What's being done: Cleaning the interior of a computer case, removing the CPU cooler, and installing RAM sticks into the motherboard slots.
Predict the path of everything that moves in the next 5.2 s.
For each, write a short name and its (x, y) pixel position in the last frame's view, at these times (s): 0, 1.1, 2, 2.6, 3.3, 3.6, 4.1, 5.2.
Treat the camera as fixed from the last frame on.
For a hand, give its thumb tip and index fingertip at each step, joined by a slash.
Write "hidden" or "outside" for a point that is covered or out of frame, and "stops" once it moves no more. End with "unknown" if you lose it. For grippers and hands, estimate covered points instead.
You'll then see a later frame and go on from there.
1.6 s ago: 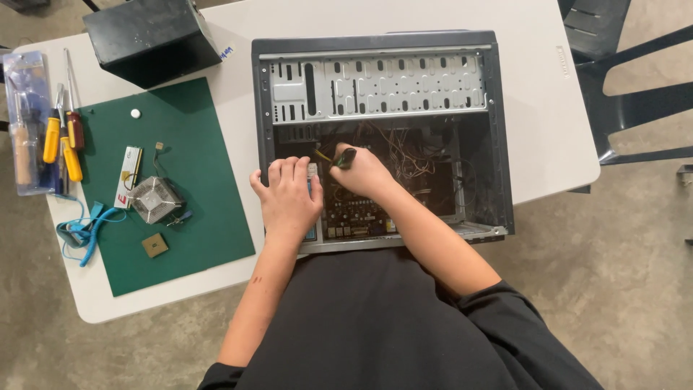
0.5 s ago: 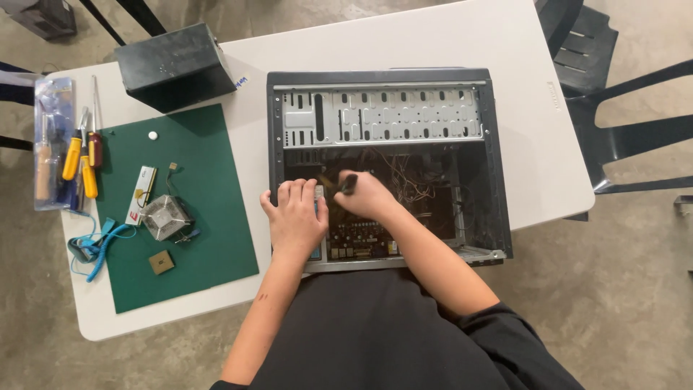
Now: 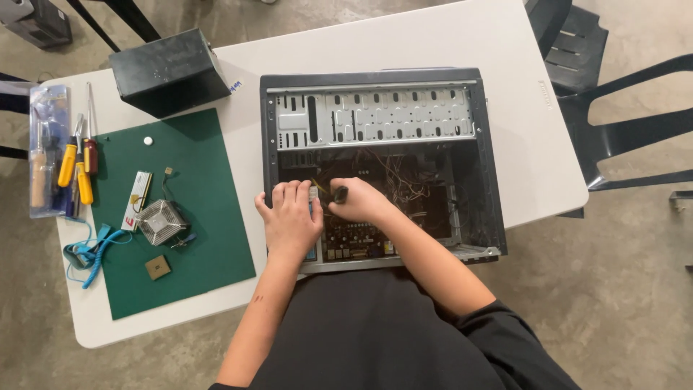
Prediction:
green-handled paintbrush: (338, 195) (340, 190) (460, 74) (454, 86) (293, 105) (289, 100) (261, 228) (212, 250)
left hand: (314, 201)/(307, 184) (314, 200)/(307, 185) (314, 201)/(307, 185) (315, 202)/(307, 186) (314, 203)/(308, 187) (314, 204)/(307, 187) (251, 245)/(224, 230) (173, 276)/(158, 259)
right hand: (331, 208)/(331, 200) (333, 203)/(335, 196) (462, 80)/(465, 78) (450, 80)/(452, 82) (275, 114)/(280, 122) (265, 102)/(270, 116) (215, 261)/(218, 245) (254, 260)/(248, 244)

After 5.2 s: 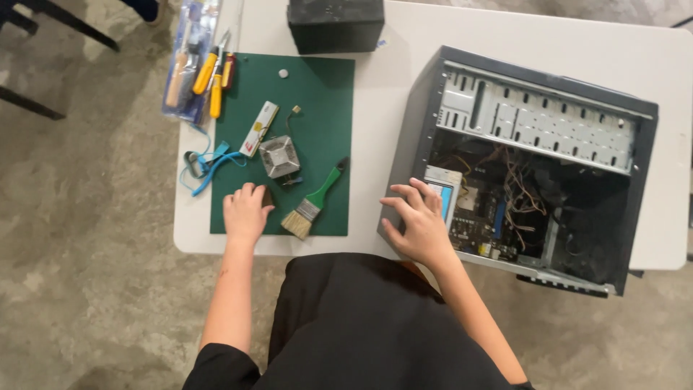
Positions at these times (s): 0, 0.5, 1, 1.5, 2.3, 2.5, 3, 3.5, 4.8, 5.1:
small square CPU chip: (264, 199) (407, 222) (489, 204) (464, 198) stops
left hand: (270, 209)/(262, 189) (421, 239)/(407, 205) (483, 220)/(477, 196) (476, 213)/(465, 188) (476, 210)/(470, 191) (476, 210)/(470, 192) (478, 209)/(472, 195) (479, 210)/(474, 196) (298, 161)/(254, 151) (293, 150)/(259, 152)
right hand: (383, 222)/(382, 205) (415, 254)/(428, 200) (491, 222)/(493, 197) (469, 210)/(469, 188) (463, 210)/(465, 189) (463, 210)/(464, 191) (491, 209)/(482, 207) (489, 221)/(478, 217) (509, 186)/(499, 180) (511, 187)/(500, 181)

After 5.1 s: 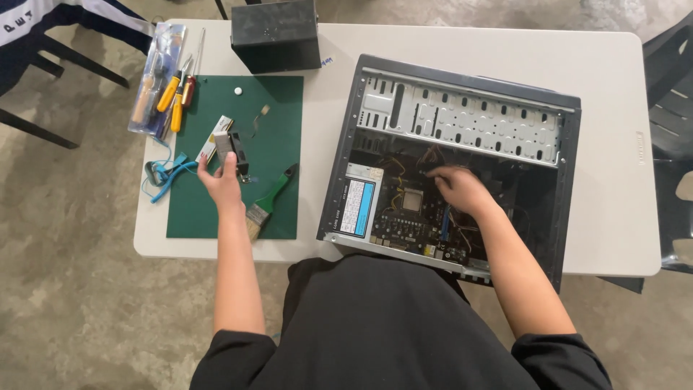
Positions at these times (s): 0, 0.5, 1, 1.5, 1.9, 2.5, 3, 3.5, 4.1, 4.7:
CPU cooler with black fan and metal heatsink: (231, 153) (342, 169) (424, 189) (443, 205) (450, 220) (475, 191) (449, 204) (426, 202) (434, 195) (484, 188)
left hand: (233, 151)/(204, 155) (327, 184)/(334, 138) (395, 165)/(408, 185) (427, 174)/(442, 208) (445, 183)/(439, 238) (445, 202)/(456, 175) (409, 220)/(421, 158) (407, 183)/(405, 176) (439, 189)/(454, 167) (390, 210)/(384, 202)
right hand: (438, 180)/(430, 176) (409, 216)/(405, 168) (464, 217)/(478, 183) (456, 241)/(490, 192) (455, 262)/(493, 190) (449, 220)/(491, 186) (439, 235)/(445, 181) (429, 229)/(420, 186) (435, 216)/(428, 172) (498, 202)/(466, 167)

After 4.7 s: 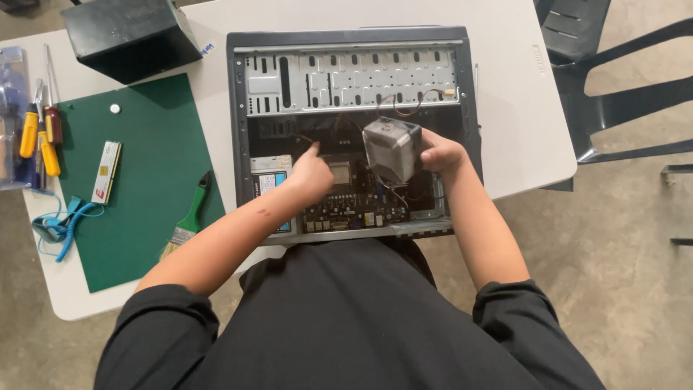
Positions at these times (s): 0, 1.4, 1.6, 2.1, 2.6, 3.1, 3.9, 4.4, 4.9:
CPU cooler with black fan and metal heatsink: (392, 149) (342, 172) (344, 169) (339, 171) stops
left hand: (324, 191)/(317, 185) (331, 185)/(334, 157) (338, 189)/(345, 149) (324, 191)/(319, 156) (323, 176)/(319, 158) (317, 161)/(317, 149) (314, 167)/(321, 146) stops
right hand: (415, 158)/(379, 129) (369, 147)/(364, 142) (380, 153)/(374, 152) (375, 173)/(361, 149) (372, 174)/(364, 153) (369, 172)/(362, 158) (368, 180)/(364, 163) (367, 176)/(361, 165) (367, 175)/(360, 167)

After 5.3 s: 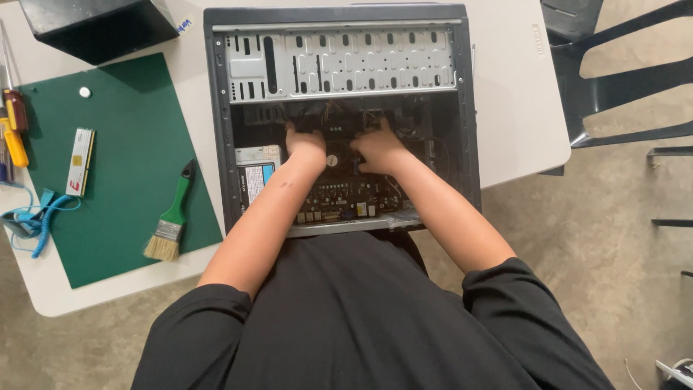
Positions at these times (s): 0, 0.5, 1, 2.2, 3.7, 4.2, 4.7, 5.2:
left hand: (306, 161)/(313, 137) (305, 163)/(313, 135) (307, 160)/(315, 137) (305, 155)/(314, 138) (308, 145)/(308, 148) (295, 193)/(296, 195) (301, 196)/(298, 194) (299, 198)/(301, 191)
right hand: (363, 166)/(355, 153) (363, 165)/(358, 159) (364, 167)/(358, 156) (364, 166)/(356, 150) (362, 164)/(353, 152) (341, 151)/(337, 135) (338, 184)/(312, 156) (334, 179)/(307, 164)

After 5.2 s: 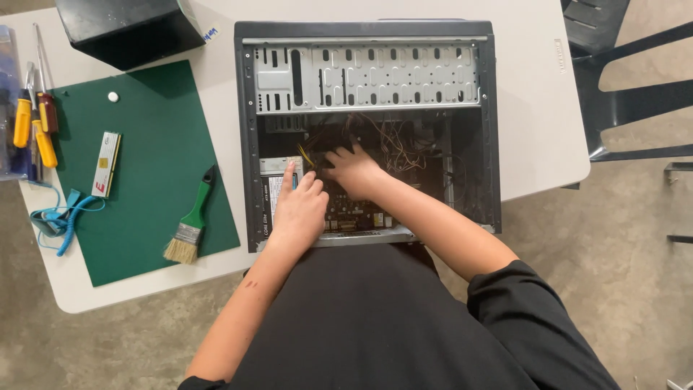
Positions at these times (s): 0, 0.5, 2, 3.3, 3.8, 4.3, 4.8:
CPU cooler with black fan and metal heatsink: (340, 175) (350, 170) (350, 167) (351, 167) (352, 168) (359, 168) (360, 171)
left hand: (318, 207)/(320, 201) (318, 208)/(320, 196) (326, 162)/(329, 148) (331, 164)/(331, 143) (332, 163)/(334, 149) (345, 191)/(357, 146) (339, 186)/(353, 153)
right hand: (352, 189)/(326, 173) (349, 193)/(330, 152) (381, 171)/(375, 159) (382, 175)/(376, 163) (379, 175)/(375, 161) (375, 165)/(375, 164) (374, 165)/(379, 148)

